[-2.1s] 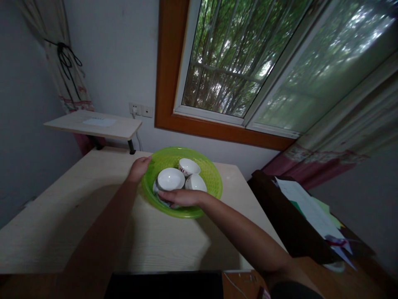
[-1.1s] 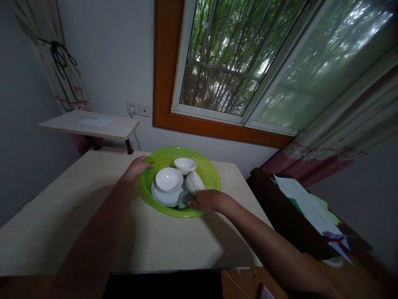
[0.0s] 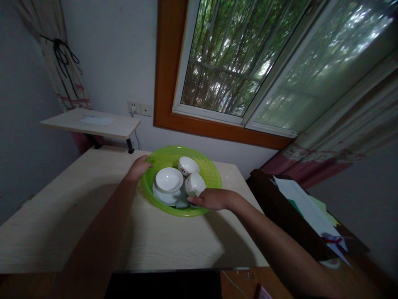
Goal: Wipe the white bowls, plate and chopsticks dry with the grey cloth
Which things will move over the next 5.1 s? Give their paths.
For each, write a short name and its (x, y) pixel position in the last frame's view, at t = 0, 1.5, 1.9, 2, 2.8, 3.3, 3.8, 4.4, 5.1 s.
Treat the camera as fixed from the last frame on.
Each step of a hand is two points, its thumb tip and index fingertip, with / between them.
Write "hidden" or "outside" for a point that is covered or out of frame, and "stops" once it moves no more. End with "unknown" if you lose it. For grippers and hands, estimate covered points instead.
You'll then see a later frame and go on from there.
grey cloth: (184, 203) (207, 173) (204, 168) (207, 173) (204, 169) (209, 190) (206, 172) (209, 180) (208, 184)
right hand: (187, 200)/(201, 210) (208, 178)/(211, 180) (208, 174)/(210, 176) (210, 178)/(213, 181) (207, 176)/(206, 176) (206, 189)/(214, 195) (204, 180)/(206, 180) (206, 184)/(212, 189) (204, 189)/(212, 193)

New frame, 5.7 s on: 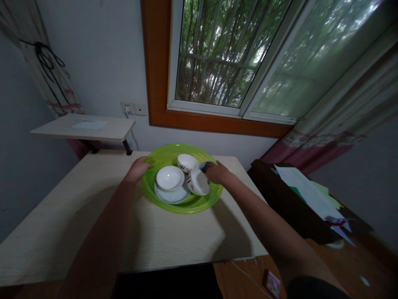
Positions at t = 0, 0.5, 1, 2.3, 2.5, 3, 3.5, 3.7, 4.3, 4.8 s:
grey cloth: (205, 167) (210, 176) (206, 166) (210, 178) (211, 181) (199, 157) (186, 151) (188, 149) (181, 154) (184, 146)
shallow plain white bowl: (170, 179) (170, 179) (170, 179) (170, 179) (170, 179) (170, 179) (172, 179) (175, 166) (177, 157) (176, 157)
left hand: (155, 165)/(155, 162) (154, 165)/(155, 163) (154, 166)/(155, 162) (155, 166)/(155, 162) (152, 165)/(151, 156) (166, 173)/(167, 171) (164, 171)/(168, 170) (166, 161)/(168, 162) (169, 159)/(170, 153) unknown
right hand: (206, 174)/(206, 176) (211, 185)/(212, 189) (210, 173)/(205, 171) (216, 182)/(215, 185) (217, 180)/(215, 182) (201, 144)/(200, 146) (190, 143)/(191, 145) (192, 143)/(193, 145) (181, 154)/(182, 154) (186, 146)/(185, 143)

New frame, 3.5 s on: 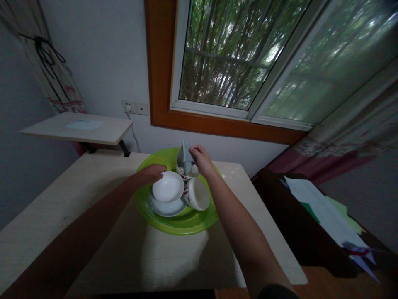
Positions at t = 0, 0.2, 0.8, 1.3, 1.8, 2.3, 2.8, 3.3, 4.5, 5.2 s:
grey cloth: (185, 157) (186, 155) (179, 161) (183, 152) (172, 167) (173, 159) (170, 167) (171, 162) (171, 165) (168, 160)
shallow plain white bowl: (168, 187) (171, 174) (173, 164) (172, 164) (171, 165) stops
left hand: (161, 176)/(166, 175) (163, 166)/(165, 167) (166, 165)/(168, 158) unknown
right hand: (190, 149)/(191, 150) (191, 150)/(192, 151) (180, 161)/(180, 160) (185, 153)/(184, 149) (167, 176)/(170, 181) (164, 175)/(167, 165) (163, 181)/(165, 178) (160, 181)/(165, 165) (165, 181)/(172, 169) (168, 180)/(163, 162)

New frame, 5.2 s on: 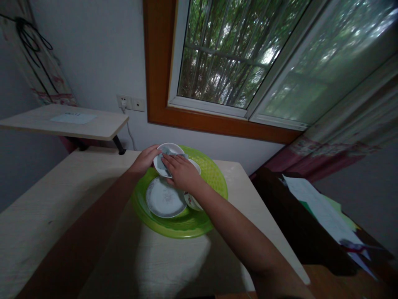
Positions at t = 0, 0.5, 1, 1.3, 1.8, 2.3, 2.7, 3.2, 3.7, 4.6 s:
grey cloth: (167, 158) (169, 166) (163, 165) (168, 163) (167, 165) (164, 161) (168, 158) (163, 161) (168, 160) (165, 166)
left hand: (162, 152)/(165, 151) (159, 150)/(162, 149) (159, 149)/(162, 146) (159, 150)/(162, 148) (159, 150)/(160, 151) (161, 151)/(161, 152) (162, 150)/(161, 151) (162, 149)/(160, 150) (161, 149)/(160, 150) (158, 147)/(156, 148)
right hand: (166, 179)/(161, 160) (170, 172)/(171, 171) (161, 182)/(159, 169) (161, 181)/(170, 171) (162, 180)/(170, 174) (156, 187)/(155, 163) (160, 180)/(168, 159) (157, 186)/(157, 164) (159, 181)/(168, 162) (159, 181)/(166, 171)

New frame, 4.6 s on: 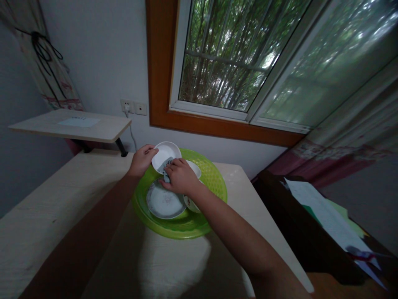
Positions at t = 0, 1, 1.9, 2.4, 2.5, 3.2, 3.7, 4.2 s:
grey cloth: (165, 168) (167, 168) (165, 168) (159, 168) (159, 168) (170, 162) (172, 159) (163, 167)
right hand: (160, 183)/(166, 173) (159, 182)/(170, 171) (159, 183)/(169, 169) (158, 189)/(155, 167) (157, 190)/(154, 167) (164, 173)/(170, 171) (165, 170)/(170, 162) (159, 186)/(159, 171)

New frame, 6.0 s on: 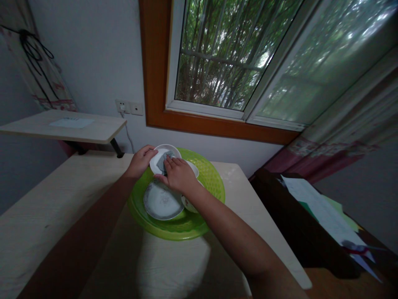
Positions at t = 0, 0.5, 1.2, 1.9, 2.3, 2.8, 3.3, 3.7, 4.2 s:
grey cloth: (164, 162) (158, 167) (160, 167) (168, 160) (160, 165) (164, 157) (160, 168) (161, 163) (158, 170)
right hand: (155, 177)/(165, 161) (152, 187)/(153, 170) (162, 179)/(161, 172) (169, 169)/(169, 170) (160, 182)/(157, 172) (155, 183)/(159, 159) (155, 186)/(158, 174) (155, 183)/(158, 160) (158, 186)/(159, 171)

